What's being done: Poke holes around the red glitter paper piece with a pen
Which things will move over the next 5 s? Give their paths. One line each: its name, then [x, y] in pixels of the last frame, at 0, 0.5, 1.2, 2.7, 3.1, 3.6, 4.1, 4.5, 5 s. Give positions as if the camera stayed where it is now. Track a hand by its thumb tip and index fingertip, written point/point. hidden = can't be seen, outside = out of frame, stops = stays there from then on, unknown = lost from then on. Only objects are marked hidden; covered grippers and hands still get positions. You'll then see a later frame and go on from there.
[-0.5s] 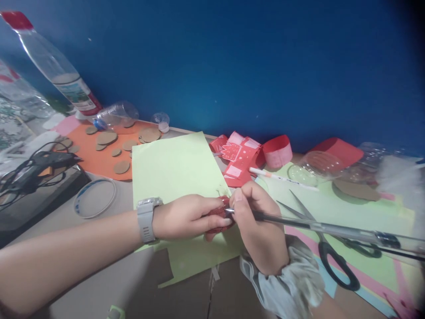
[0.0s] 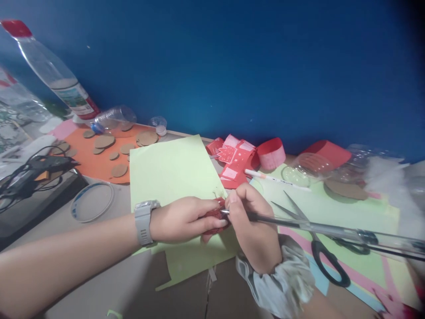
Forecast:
clear pen with black cap: [324, 229] [330, 225] [321, 220] [331, 225] [327, 226] [330, 226] [325, 223] stops

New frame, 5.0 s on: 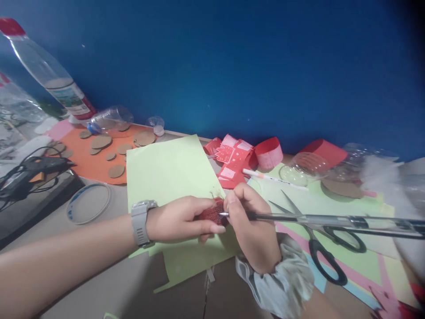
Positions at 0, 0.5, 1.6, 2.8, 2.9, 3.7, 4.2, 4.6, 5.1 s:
clear pen with black cap: [322, 221] [321, 221] [318, 217] [317, 211] [316, 215] stops

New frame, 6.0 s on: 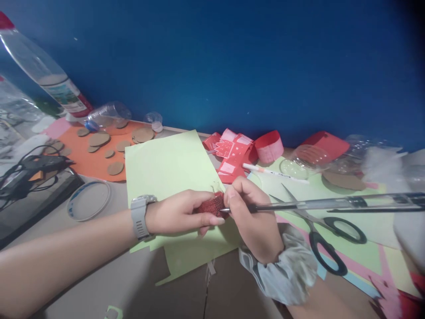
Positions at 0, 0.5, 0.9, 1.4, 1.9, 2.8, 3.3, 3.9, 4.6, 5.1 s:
clear pen with black cap: [323, 204] [321, 200] [318, 204] [317, 202] [317, 203] [323, 199] [322, 200] [320, 198] [318, 199] [315, 201]
left hand: [224, 221]/[214, 222] [224, 231]/[214, 221] stops

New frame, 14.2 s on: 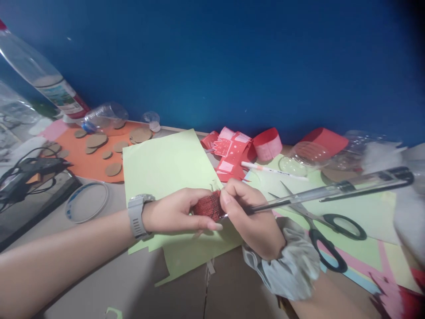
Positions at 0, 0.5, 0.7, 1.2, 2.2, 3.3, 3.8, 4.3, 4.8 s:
clear pen with black cap: [317, 193] [320, 195] [321, 194] [325, 198] [321, 195] [317, 193] stops
left hand: [221, 229]/[211, 219] [219, 221]/[211, 221] stops
right hand: [222, 198]/[233, 213] [226, 193]/[237, 211] [228, 191]/[237, 211] [227, 193]/[236, 211] [227, 194]/[235, 212] [226, 196]/[232, 210] [227, 192]/[234, 210] stops

